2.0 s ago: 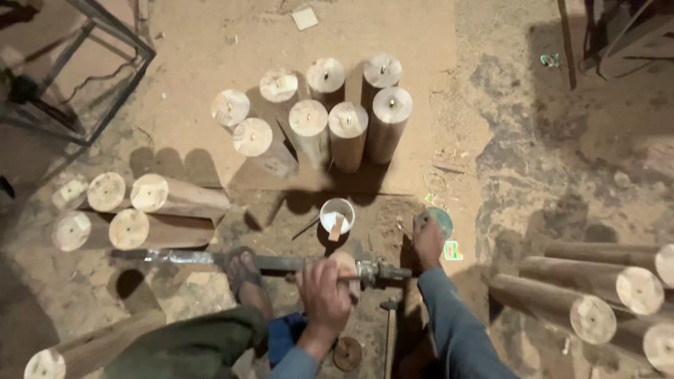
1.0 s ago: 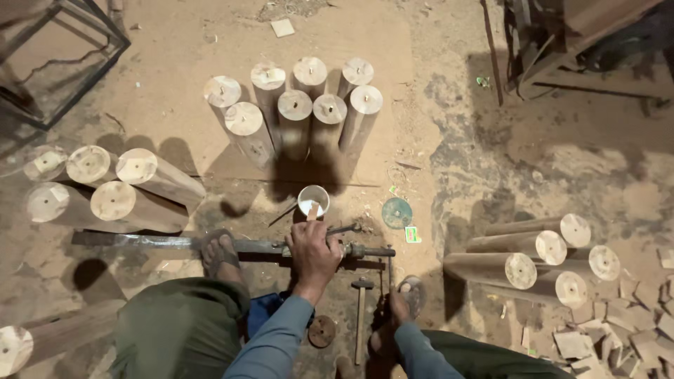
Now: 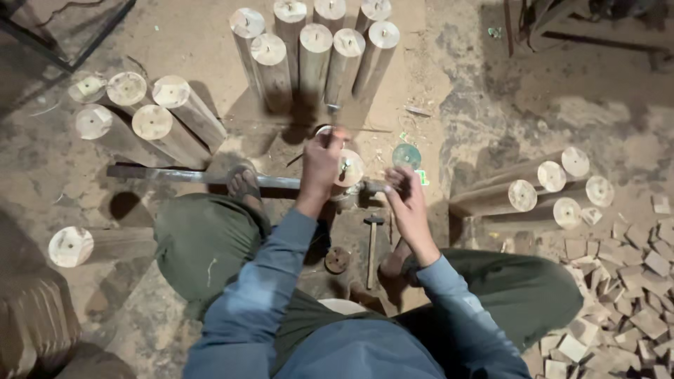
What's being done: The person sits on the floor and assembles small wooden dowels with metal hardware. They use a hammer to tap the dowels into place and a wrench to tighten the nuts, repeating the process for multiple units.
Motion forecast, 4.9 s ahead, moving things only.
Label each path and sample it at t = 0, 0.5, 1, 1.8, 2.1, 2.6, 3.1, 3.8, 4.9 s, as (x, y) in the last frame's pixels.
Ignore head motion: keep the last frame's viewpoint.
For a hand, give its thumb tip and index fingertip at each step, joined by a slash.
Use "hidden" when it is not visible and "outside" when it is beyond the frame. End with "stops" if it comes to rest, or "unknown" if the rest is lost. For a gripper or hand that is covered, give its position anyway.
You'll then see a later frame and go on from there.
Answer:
long double ring wrench: (331, 135) (398, 169) (397, 164) (387, 139) (383, 137) (391, 164) (360, 197) (382, 198) (361, 146)
small metal nut: (344, 165) (344, 165) (357, 165) (354, 166) (354, 166) (357, 170) (351, 163) (354, 174) (357, 175)
left hand: (345, 139)/(344, 144) (342, 180)/(326, 150) (363, 189)/(333, 149) (369, 190)/(336, 151) (369, 193)/(336, 152) (367, 192)/(338, 154) (366, 187)/(335, 151) (366, 190)/(335, 153) (371, 195)/(340, 156)
right hand: (387, 191)/(394, 172) (393, 178)/(392, 174) (363, 168)/(374, 166) (356, 170)/(372, 159) (355, 169)/(371, 157) (406, 170)/(410, 152) (361, 254)/(349, 247) (412, 197)/(400, 185) (340, 91)/(332, 80)

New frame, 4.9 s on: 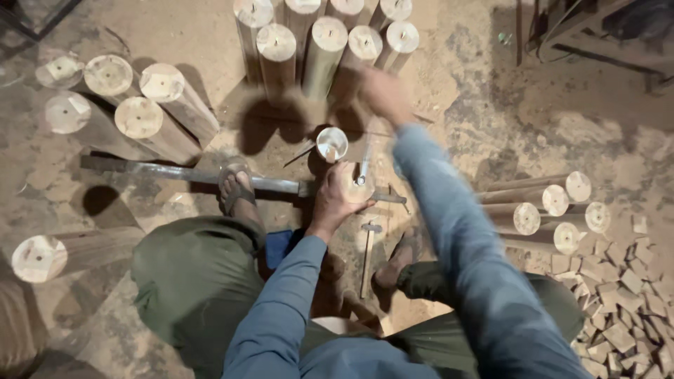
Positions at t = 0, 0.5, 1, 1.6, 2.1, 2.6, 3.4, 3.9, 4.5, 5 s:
long double ring wrench: (366, 151) (325, 175) (364, 215) (379, 209) (386, 168) (378, 166) (364, 164) (326, 186) (361, 216) (387, 173)
right hand: (351, 89)/(342, 74) (268, 169)/(247, 154) (364, 259)/(353, 248) (400, 226)/(399, 203) (404, 128)/(394, 112) (277, 129)/(271, 112) (366, 103)/(353, 94) (264, 179)/(238, 170) (343, 259)/(329, 243) (410, 140)/(401, 133)

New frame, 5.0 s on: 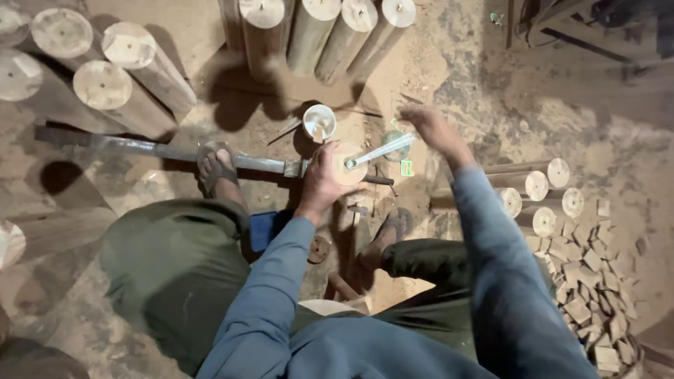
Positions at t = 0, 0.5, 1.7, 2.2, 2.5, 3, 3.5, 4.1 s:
long double ring wrench: (381, 151) (319, 182) (384, 173) (385, 170) (381, 154) (429, 158) (448, 161) (430, 169)
short open-end wrench: hidden hidden hidden hidden hidden (300, 226) (339, 196) (347, 188)
left hand: (364, 186)/(338, 140) (364, 183)/(338, 140) (298, 201)/(284, 183) (291, 228)/(288, 222) (299, 236)/(293, 223) (301, 230)/(299, 226) (341, 223)/(335, 224) (359, 206)/(358, 208)
right hand: (408, 117)/(399, 108) (252, 203)/(225, 189) (394, 186)/(397, 177) (388, 178)/(388, 166) (392, 146)/(391, 155) (438, 156)/(425, 166) (454, 165)/(436, 172) (434, 175)/(422, 183)

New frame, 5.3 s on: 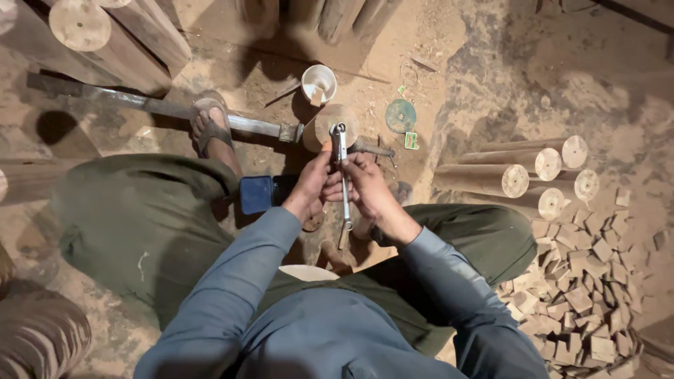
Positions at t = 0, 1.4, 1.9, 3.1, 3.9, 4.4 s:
long double ring wrench: (344, 177) (331, 177) (331, 177) (315, 177) (318, 178) (317, 197)
short open-end wrench: (335, 156) (336, 167) (334, 168) (348, 166) (350, 168) (349, 179)
small metal nut: (341, 127) (338, 136) (334, 136) (343, 139) (347, 139) (349, 153)
left hand: (326, 146)/(339, 165) (351, 154)/(343, 171) (355, 153)/(346, 166) (305, 145)/(351, 168) (306, 145)/(357, 166) (337, 156)/(358, 181)
right hand: (344, 160)/(338, 162) (327, 196)/(322, 214) (330, 194)/(325, 212) (308, 186)/(301, 187) (308, 184)/(304, 187) (322, 192)/(304, 207)

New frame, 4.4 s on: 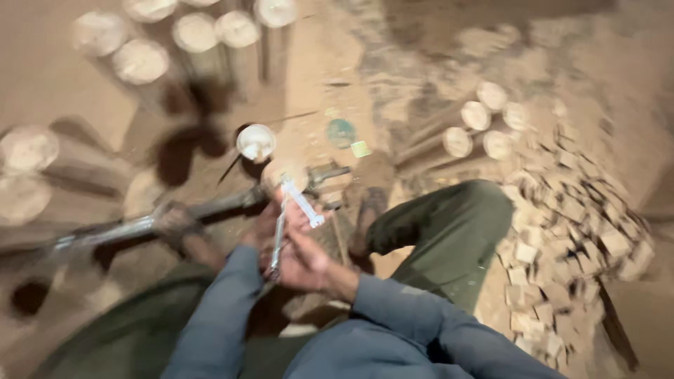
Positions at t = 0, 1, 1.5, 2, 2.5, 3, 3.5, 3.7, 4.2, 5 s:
long double ring wrench: (280, 232) (288, 227) (291, 226) (311, 181) (296, 214) (281, 249) (286, 241) (288, 244) (288, 245) (284, 235)
short open-end wrench: (302, 204) (309, 206) (289, 210) (267, 218) (232, 228) (241, 231) (248, 217) (249, 216) (245, 216) (244, 213)
small metal nut: (286, 182) (281, 186) (279, 188) (271, 186) (259, 193) hidden hidden hidden hidden hidden
left hand: (281, 191)/(312, 202) (304, 202)/(310, 206) (294, 203)/(290, 217) (269, 205)/(275, 216) (234, 220)/(242, 229) (232, 215)/(251, 226) (241, 201)/(257, 204) stops

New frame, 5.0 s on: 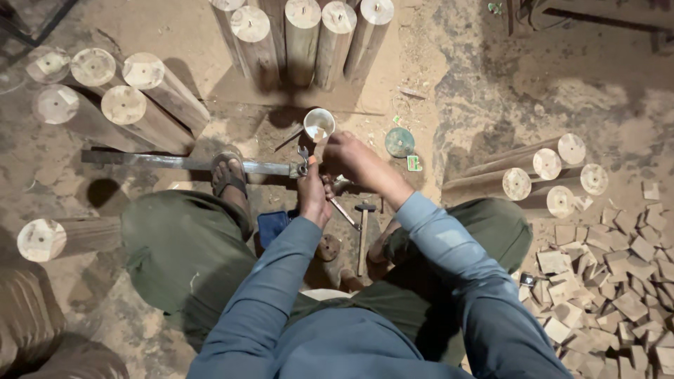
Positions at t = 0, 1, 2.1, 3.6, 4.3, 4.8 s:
long double ring wrench: (336, 205) (337, 206) (339, 208) (302, 143) (302, 140) (305, 150)
short open-end wrench: (311, 173) (309, 172) (311, 174) (305, 146) (305, 139) (306, 148)
bar clamp screw handle: (399, 188) (399, 188) (399, 188) (399, 188) (399, 188) (381, 191)
left hand: (313, 158)/(322, 170) (310, 159)/(322, 168) (307, 158)/(318, 172) (311, 135)/(310, 142) (312, 134)/(307, 136) (313, 143)/(313, 155)
right hand: (328, 163)/(328, 155) (326, 165)/(326, 156) (357, 152)/(350, 133) (329, 188)/(334, 167) (399, 159)/(407, 161) (370, 163)/(373, 162)

